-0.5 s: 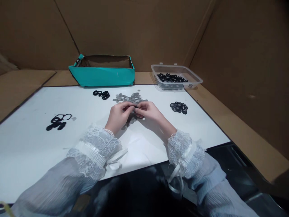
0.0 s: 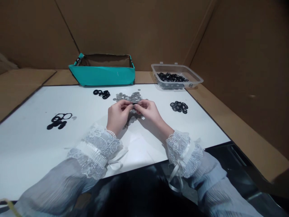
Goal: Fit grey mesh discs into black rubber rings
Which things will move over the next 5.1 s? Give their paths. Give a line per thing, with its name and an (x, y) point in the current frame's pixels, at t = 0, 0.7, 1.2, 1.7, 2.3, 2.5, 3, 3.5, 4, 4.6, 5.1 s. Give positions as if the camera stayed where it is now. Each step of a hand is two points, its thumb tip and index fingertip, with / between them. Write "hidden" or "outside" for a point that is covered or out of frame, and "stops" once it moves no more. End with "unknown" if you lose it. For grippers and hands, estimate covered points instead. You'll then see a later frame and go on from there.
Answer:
grey mesh disc: (134, 104) (136, 107) (134, 106) (136, 107) (134, 107) (134, 106) (133, 106) (134, 106) (134, 108) (135, 106) (134, 109)
left hand: (132, 105)/(133, 105) (135, 108)/(135, 108) (132, 106)/(135, 106) (135, 108)/(135, 109) (131, 106)/(135, 103) (132, 106)/(134, 105) (131, 107)/(133, 106) (132, 108)/(131, 109) (131, 107)/(135, 105) (131, 106)/(134, 105) (134, 112)/(136, 107)

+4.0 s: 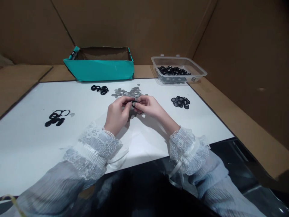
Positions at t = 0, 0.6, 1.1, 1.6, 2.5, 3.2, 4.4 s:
left hand: (131, 103)/(135, 100) (131, 102)/(134, 100) (134, 108)/(136, 103) (136, 110)/(136, 101) (135, 110)/(137, 105) (136, 110)/(138, 106) (94, 89)/(93, 86)
right hand: (133, 105)/(136, 105) (133, 104)/(137, 105) (132, 106)/(136, 108) (132, 107)/(137, 110) (133, 108)/(137, 111) (135, 109)/(138, 111) (175, 94)/(173, 95)

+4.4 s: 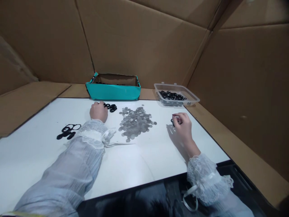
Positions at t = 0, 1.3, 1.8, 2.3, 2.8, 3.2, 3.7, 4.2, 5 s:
grey mesh disc: hidden (127, 117) (136, 121) (137, 123) (139, 122) (138, 122) (138, 121) (139, 123) (138, 120)
left hand: (106, 107)/(105, 105) (127, 119)/(128, 120) (135, 121)/(135, 119) (138, 124)/(138, 123) (140, 123)/(137, 125) (137, 122)/(138, 122) (137, 122)/(136, 124) (136, 122)/(140, 120) (136, 121)/(138, 120)
right hand: (174, 117)/(172, 117) (139, 120)/(142, 122) (136, 122)/(139, 124) (138, 125)/(138, 126) (140, 122)/(142, 125) (135, 124)/(139, 125) (138, 121)/(140, 124) (137, 124)/(140, 124) (136, 123)/(139, 124)

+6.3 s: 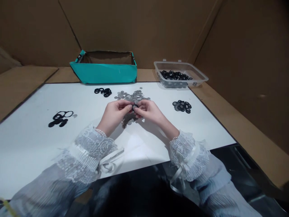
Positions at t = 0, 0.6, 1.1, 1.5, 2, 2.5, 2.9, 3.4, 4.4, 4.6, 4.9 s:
left hand: (134, 106)/(135, 104) (133, 106)/(133, 107) (133, 106)/(132, 107) (133, 107)/(135, 101) (136, 113)/(137, 106) (135, 113)/(134, 108) (135, 113)/(136, 109) (136, 114)/(139, 109) (135, 115)/(138, 110) (136, 115)/(137, 110) (137, 114)/(136, 110)
right hand: (132, 108)/(136, 109) (133, 107)/(137, 109) (132, 106)/(137, 108) (134, 106)/(136, 107) (133, 110)/(137, 113) (132, 112)/(138, 115) stops

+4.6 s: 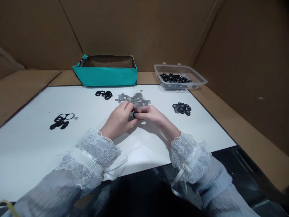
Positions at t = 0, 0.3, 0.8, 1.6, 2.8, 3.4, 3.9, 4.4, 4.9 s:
black rubber ring: hidden hidden hidden hidden (134, 102) (143, 102) (141, 102) (136, 107) (136, 108)
grey mesh disc: hidden hidden hidden hidden hidden hidden (128, 102) (135, 107) (135, 109)
left hand: (137, 118)/(137, 113) (137, 117)/(136, 113) (137, 117)/(139, 113) (133, 116)/(142, 112) (132, 101)/(130, 100) (128, 108)/(129, 108) (128, 103)/(130, 103) (133, 107)/(134, 105) (135, 110)/(135, 111)
right hand: (134, 117)/(138, 119) (134, 116)/(139, 120) (134, 117)/(137, 119) (136, 116)/(138, 118) (135, 103)/(137, 105) (140, 102)/(143, 104) (138, 104)/(143, 106) (133, 110)/(137, 110) (135, 112)/(137, 112)

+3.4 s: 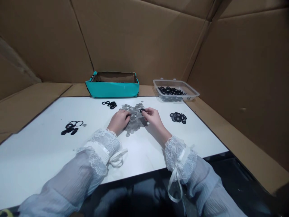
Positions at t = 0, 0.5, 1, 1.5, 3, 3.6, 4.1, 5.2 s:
black rubber ring: (142, 111) (141, 111) (136, 116) stops
grey mesh disc: hidden (130, 111) (135, 115) stops
left hand: (129, 116)/(131, 116) (130, 112)/(131, 112) (134, 115)/(135, 113) (136, 118)/(135, 118) (134, 114)/(134, 116) (136, 116)/(136, 116) (133, 114)/(135, 115) (133, 115)/(135, 116)
right hand: (140, 111)/(143, 113) (138, 112)/(142, 114) (133, 118)/(137, 118) (135, 119)/(138, 119) (135, 115)/(137, 117) (134, 118)/(137, 119) stops

